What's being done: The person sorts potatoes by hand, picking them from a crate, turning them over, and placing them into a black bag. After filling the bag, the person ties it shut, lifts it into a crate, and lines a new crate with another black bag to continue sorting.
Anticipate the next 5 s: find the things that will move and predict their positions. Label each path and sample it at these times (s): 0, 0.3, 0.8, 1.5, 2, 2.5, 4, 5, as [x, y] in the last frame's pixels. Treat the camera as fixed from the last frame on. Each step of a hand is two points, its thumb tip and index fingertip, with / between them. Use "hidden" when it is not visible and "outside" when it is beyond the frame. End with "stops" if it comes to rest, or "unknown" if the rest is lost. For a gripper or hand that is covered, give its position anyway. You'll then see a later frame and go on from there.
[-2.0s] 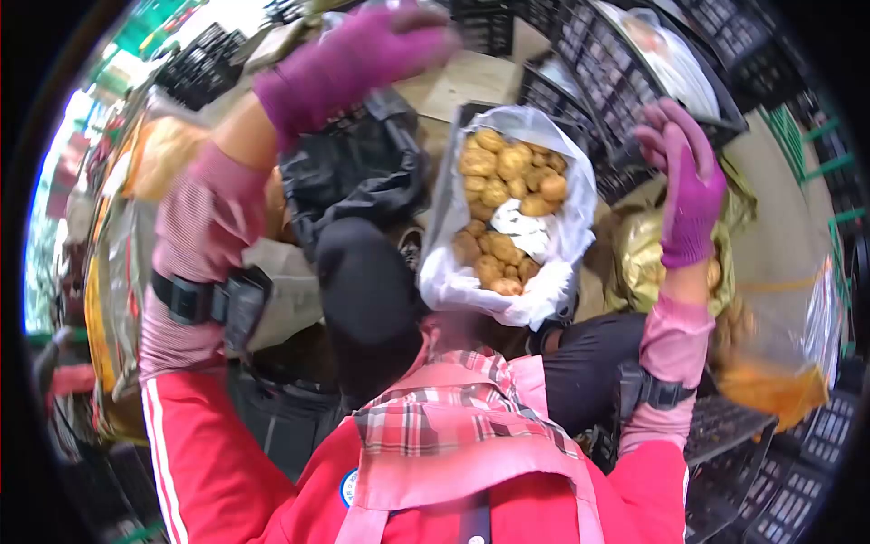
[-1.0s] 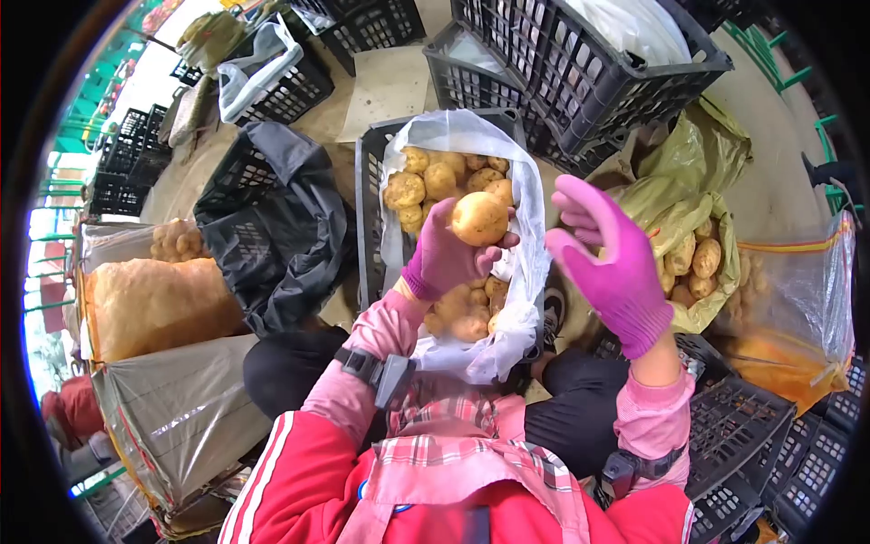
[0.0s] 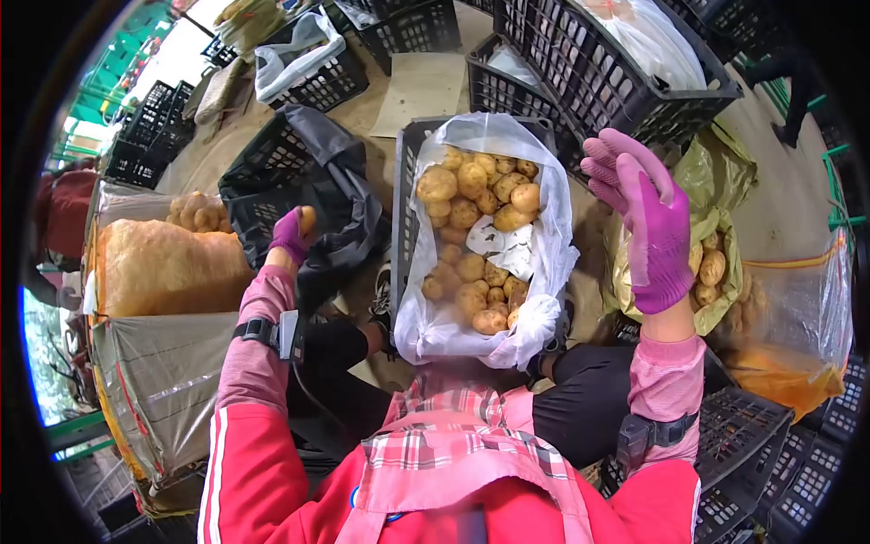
yellow oval potato: [306, 220] hidden hidden hidden hidden [343, 224] stops
small round potato: [472, 178] [471, 178] [504, 204] [397, 202] [288, 189] stops
elongated potato: [514, 216] [514, 216] [514, 216] [514, 216] [514, 216] [518, 214] [290, 210] [290, 210]
white printed paper: [503, 246] [503, 246] [503, 246] [503, 246] [503, 246] [503, 246] [503, 246] [516, 222]
left hand: [318, 205]/[313, 196] [475, 196]/[466, 175] [497, 174]/[519, 176] [355, 185]/[396, 181] [488, 198]/[481, 185] [522, 225]/[507, 203] [498, 247]/[494, 223] [498, 217]/[502, 188]
right hand: [620, 153]/[599, 135] [612, 162]/[595, 138] [638, 194]/[626, 169] [548, 182]/[545, 156] [611, 182]/[604, 155] [629, 177]/[615, 160] [613, 185]/[599, 158] [590, 225]/[582, 203]

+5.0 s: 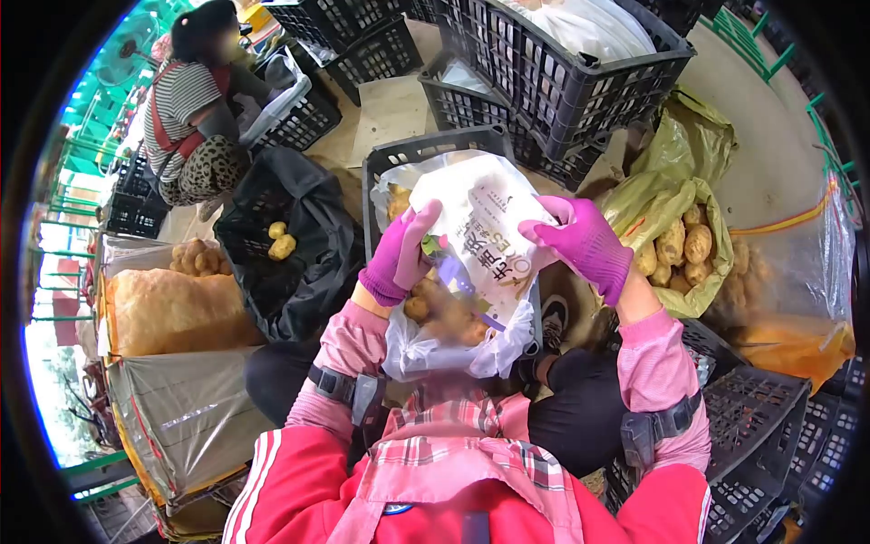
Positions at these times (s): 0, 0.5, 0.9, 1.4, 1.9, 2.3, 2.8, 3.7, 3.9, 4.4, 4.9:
yellow oval potato: hidden [440, 196] [447, 190] [454, 201] [447, 227] [453, 238] [289, 257] [296, 225] stops
large yellow potato: [407, 204] [407, 204] [407, 204] [407, 204] [407, 204] [407, 204] [407, 204] [446, 216] [437, 234] [289, 245] [288, 248]
white printed paper: [483, 231] [612, 195] hidden hidden hidden hidden hidden hidden hidden hidden hidden
left hand: [436, 231]/[439, 203] [435, 230]/[421, 191] [465, 206]/[438, 174] [451, 208]/[440, 163] [391, 219]/[414, 196] [396, 217]/[444, 216] [280, 238]/[282, 240] [379, 192]/[446, 187] [361, 224]/[430, 209] [269, 241]/[295, 230] [471, 314]/[453, 306]
right hand: [524, 223]/[521, 202] [610, 190]/[623, 170] [534, 182]/[540, 148] [434, 232]/[466, 171] [415, 268]/[431, 189] [438, 233]/[432, 203] [517, 167]/[508, 141] [462, 234]/[471, 177] [410, 228]/[417, 191] [472, 182]/[462, 173] [481, 212]/[468, 187]

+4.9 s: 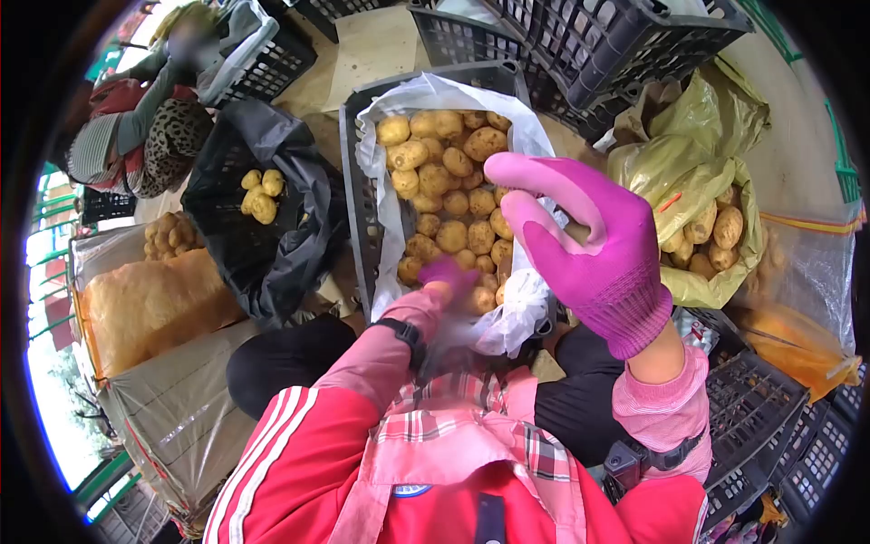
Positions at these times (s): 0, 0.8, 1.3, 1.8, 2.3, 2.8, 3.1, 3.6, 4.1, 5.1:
large speckled potato: [454, 283] [452, 175] [429, 164] [439, 175] [280, 218] [270, 227] stops
potato with brown blemish: hidden hidden hidden hidden hidden hidden hidden [461, 186] [344, 186] hidden
left hand: [472, 274]/[450, 263] [340, 204]/[406, 169] [283, 274]/[331, 173] [322, 247]/[354, 183] [233, 239]/[242, 234] [489, 255]/[479, 241] [486, 254]/[475, 239] [479, 226]/[473, 163] [350, 256]/[324, 110] unknown
right hand: [519, 208]/[500, 168] [427, 283]/[451, 179] [418, 237]/[415, 155] [368, 281]/[387, 173] [406, 239]/[393, 194] [424, 313]/[397, 257] [453, 321]/[428, 254] [480, 228]/[503, 142] [395, 203]/[387, 104] [379, 195]/[366, 170]

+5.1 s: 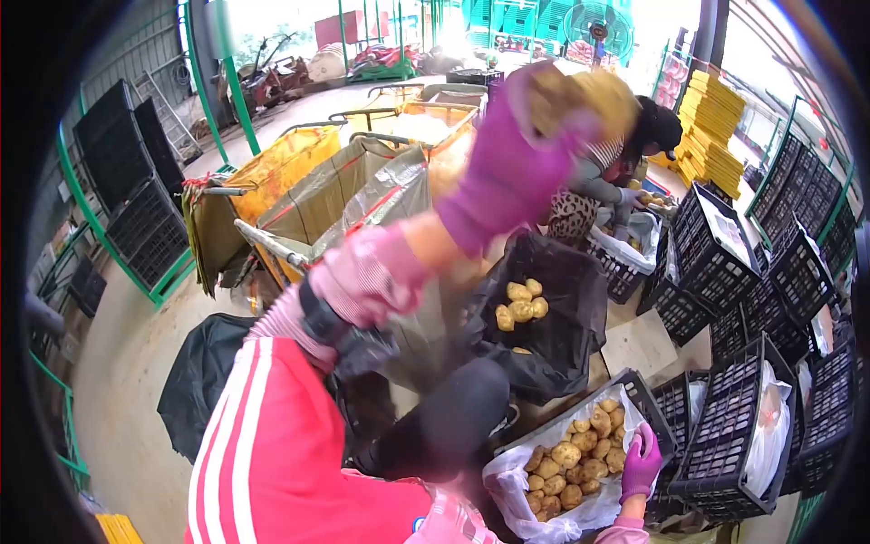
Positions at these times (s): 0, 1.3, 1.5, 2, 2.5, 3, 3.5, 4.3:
round tan potato: hidden [535, 454] [536, 455] [642, 464] [647, 427] [628, 358] [499, 348] [511, 366]
left hand: [589, 133]/[549, 74] [527, 470]/[532, 457] [526, 470]/[531, 453] [640, 472]/[648, 453] [644, 430]/[647, 412] [621, 372]/[635, 346] [505, 345]/[494, 337] [509, 357]/[508, 348]
right hand: [636, 439]/[642, 426] [666, 497]/[679, 481] [665, 496]/[677, 482] [648, 481]/[654, 461] [651, 442]/[662, 420] [640, 433]/[641, 419] [606, 438]/[607, 428] [609, 434]/[607, 425]

